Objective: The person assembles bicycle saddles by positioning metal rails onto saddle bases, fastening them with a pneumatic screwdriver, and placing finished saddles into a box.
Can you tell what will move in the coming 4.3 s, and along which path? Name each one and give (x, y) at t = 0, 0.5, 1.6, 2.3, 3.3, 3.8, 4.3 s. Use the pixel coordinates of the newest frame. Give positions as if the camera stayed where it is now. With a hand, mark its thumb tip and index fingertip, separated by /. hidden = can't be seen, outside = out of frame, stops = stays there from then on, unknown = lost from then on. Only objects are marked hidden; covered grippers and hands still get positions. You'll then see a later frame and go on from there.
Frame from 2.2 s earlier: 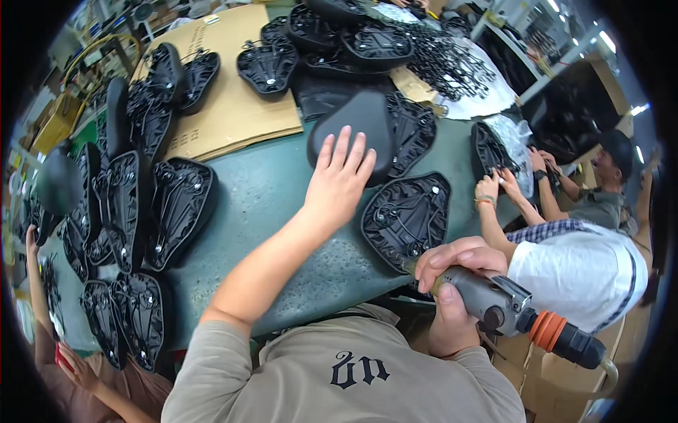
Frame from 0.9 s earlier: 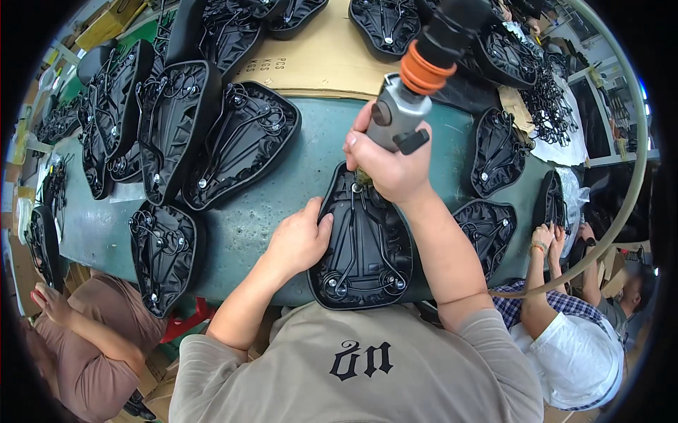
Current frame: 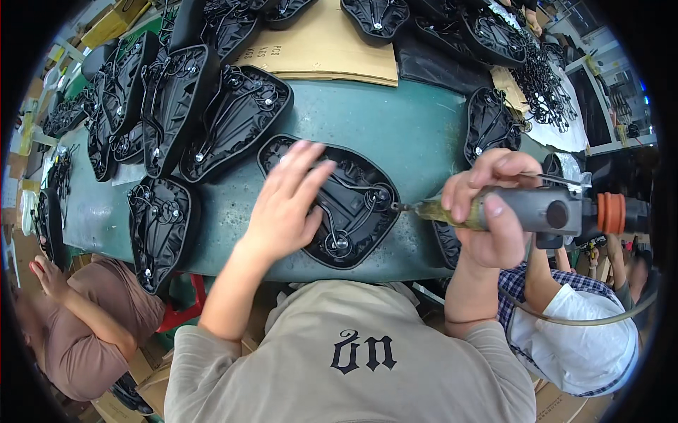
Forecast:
pneumatic screwdriver with orange collar: (535, 210) (477, 174) (463, 208) (527, 236) (565, 288) (467, 215) (505, 232)
black bicycle saddle: (334, 201) (331, 200) (331, 191) (115, 164) (113, 215) stops
black bicycle saddle: (447, 241) (447, 241) (447, 241) (447, 241) (447, 241) (456, 218) (355, 227)
left hand: (311, 203)/(318, 168) (320, 186)/(330, 176) (320, 197)/(313, 178) (100, 206)/(89, 206) outside unknown
right hand: (493, 202)/(501, 156) (422, 177)/(430, 157) (399, 197)/(415, 185) (491, 234)/(512, 190) (531, 257)/(556, 231) (438, 239)/(444, 224) (448, 261)/(453, 223)

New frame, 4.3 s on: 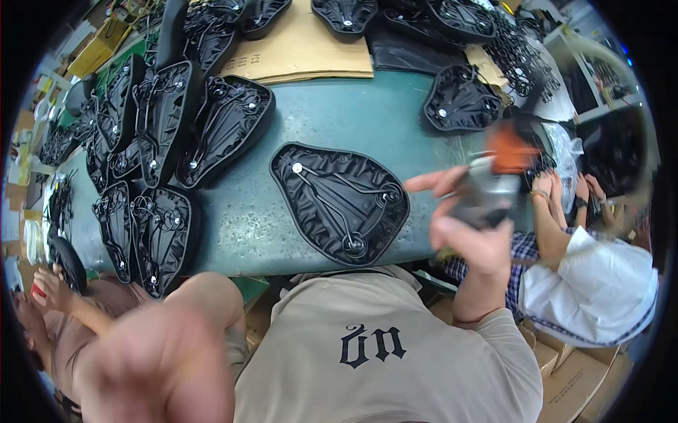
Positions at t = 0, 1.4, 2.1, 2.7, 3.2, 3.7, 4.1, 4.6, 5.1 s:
pneumatic screwdriver with orange collar: (487, 190) (358, 57) (504, 156) (481, 142) (454, 123) (506, 187) (459, 164) (466, 161) (472, 148)
black bicycle saddle: (341, 201) (348, 203) (333, 185) (333, 184) (334, 184) (338, 171) (337, 176) (332, 173) (107, 176)
right hand: (435, 225)/(435, 189) (317, 85)/(319, 80) (456, 154)/(458, 114) (429, 143)/(431, 109) (405, 135)/(410, 116) (458, 189)/(465, 143) (411, 165)/(421, 131) (418, 156)/(430, 118) (435, 148)/(444, 126)

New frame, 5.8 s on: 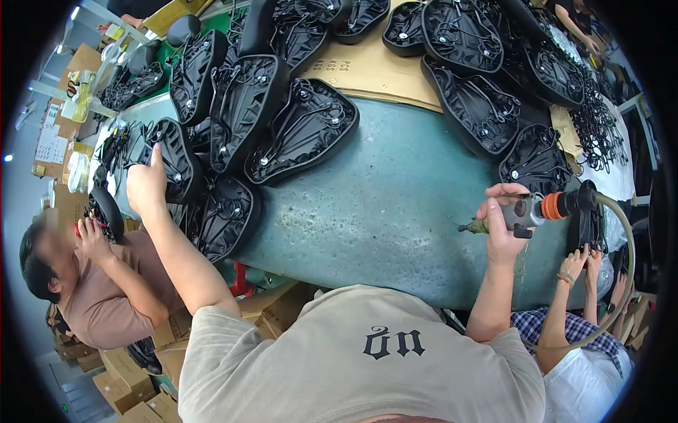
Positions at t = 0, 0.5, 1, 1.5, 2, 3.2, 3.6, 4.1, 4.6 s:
pneumatic screwdriver with orange collar: (519, 214) (515, 218) (580, 242) (492, 162) (466, 131) (528, 237) (531, 248) (538, 275) (514, 248)
black bicycle saddle: (474, 109) (474, 109) (413, 213) (402, 241) (399, 240) (395, 218) (393, 219) (397, 213) (389, 211)
left hand: (159, 149)/(144, 181) (407, 110)/(391, 107) (372, 196)/(373, 177) (390, 211)/(377, 195) (385, 208)/(378, 194) (393, 202)/(407, 194) (392, 203)/(406, 195) (389, 208)/(390, 184) (392, 209)/(390, 188)
right hand: (490, 200)/(504, 187) (478, 210)/(504, 187) (544, 215)/(559, 195) (440, 158)/(449, 135) (420, 142)/(424, 137) (480, 220)/(499, 201) (486, 229)/(507, 205) (493, 257)/(514, 218) (464, 237)/(476, 228)

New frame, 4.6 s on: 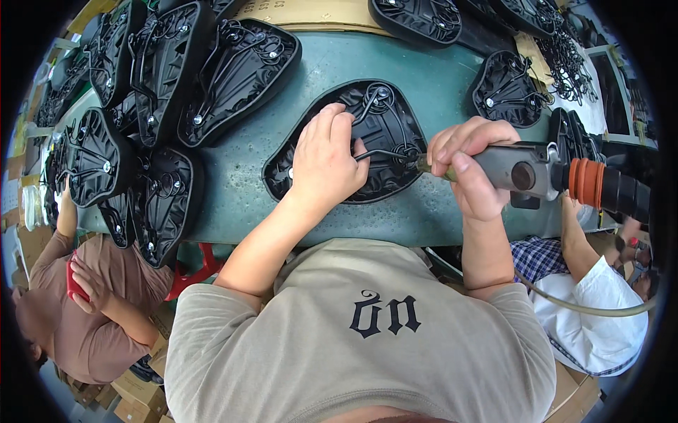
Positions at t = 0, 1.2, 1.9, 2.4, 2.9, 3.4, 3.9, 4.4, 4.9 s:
pneumatic screwdriver with orange collar: (517, 171) (432, 53) (552, 88) (448, 29) (420, 5) (426, 13) (478, 47) (580, 184) (529, 143)
black bicycle saddle: (415, 17) (388, 55) (387, 155) (385, 155) (382, 157) (379, 159) (361, 159) (369, 156) (377, 149)
left hand: (353, 143)/(349, 119) (212, 373)/(215, 377) (347, 137)/(334, 120) (347, 141)/(336, 119) (344, 139)/(333, 114) (345, 136)/(336, 122) (317, 135)/(303, 117) (359, 133)/(376, 118) (359, 132)/(372, 116)
right hand: (453, 162)/(467, 149) (419, 82)/(418, 73) (476, 67)/(493, 39) (385, 39)/(391, 19) (370, 26)/(378, 19) (383, 29)/(386, 28) (427, 47)/(435, 24) (538, 158)/(553, 134) (473, 125)/(488, 118)

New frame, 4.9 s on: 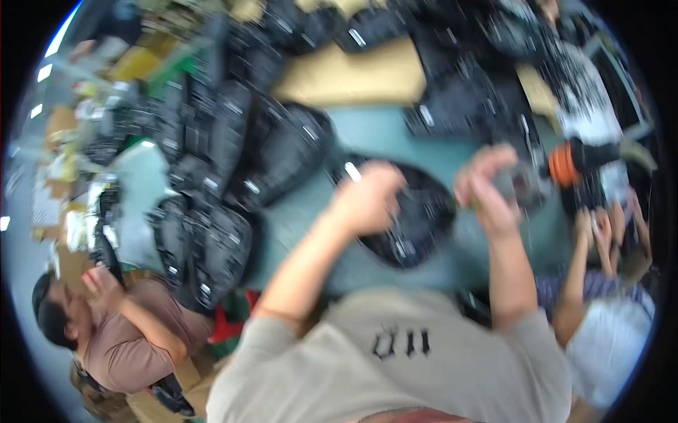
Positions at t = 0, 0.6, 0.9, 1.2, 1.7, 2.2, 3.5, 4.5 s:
pneumatic screwdriver with orange collar: (519, 183) (519, 161) (539, 229) (564, 246) (526, 247) (503, 230) (486, 178) (496, 116)
black bicycle saddle: (400, 211) (406, 223) (391, 205) (400, 197) (388, 197) (386, 197) (119, 182) hidden
left hand: (385, 199)/(395, 183) (393, 213)/(399, 196) (377, 201)/(366, 184) (387, 199)/(377, 179) (382, 195)/(375, 171) (384, 197)/(377, 177) (117, 190)/(117, 201) (156, 136)/(147, 138)
right hand: (468, 180)/(481, 171) (479, 167)/(487, 152) (497, 219)/(514, 195) (511, 227)/(528, 193) (480, 233)/(492, 200) (456, 221)/(470, 196) (454, 180)/(462, 157) (466, 117)/(468, 103)

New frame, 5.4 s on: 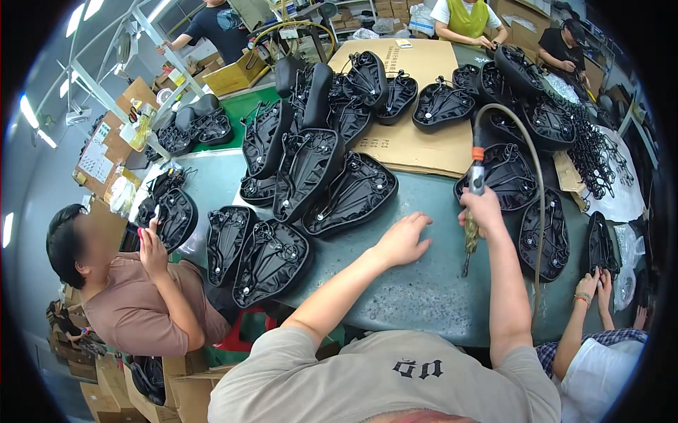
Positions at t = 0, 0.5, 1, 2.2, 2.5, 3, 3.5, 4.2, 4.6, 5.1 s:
pneumatic screwdriver with orange collar: (476, 184) (476, 248) (515, 255) (510, 237) (543, 267) (536, 250) (506, 244) (534, 261) (533, 258) (529, 251)
black bicycle saddle: (500, 178) (470, 218) (468, 223) (466, 233) (437, 244) (436, 249) (433, 247) (412, 270) stops
left hand: (427, 243)/(428, 222) (441, 278)/(444, 251) (444, 286)/(446, 265) (432, 281)/(427, 260) (416, 267)/(408, 233) (426, 255)/(424, 230) (421, 248)/(422, 226) (400, 254)/(413, 247) (419, 269)/(429, 253) (414, 263)/(424, 251)
right hand: (463, 198)/(466, 194) (462, 267)/(461, 251) (479, 243)/(495, 225) (468, 235)/(476, 215) (514, 259)/(521, 227) (497, 241)/(512, 221) (475, 240)/(481, 232) (496, 251)/(512, 223) (494, 250)/(507, 227) (495, 243)/(507, 223)

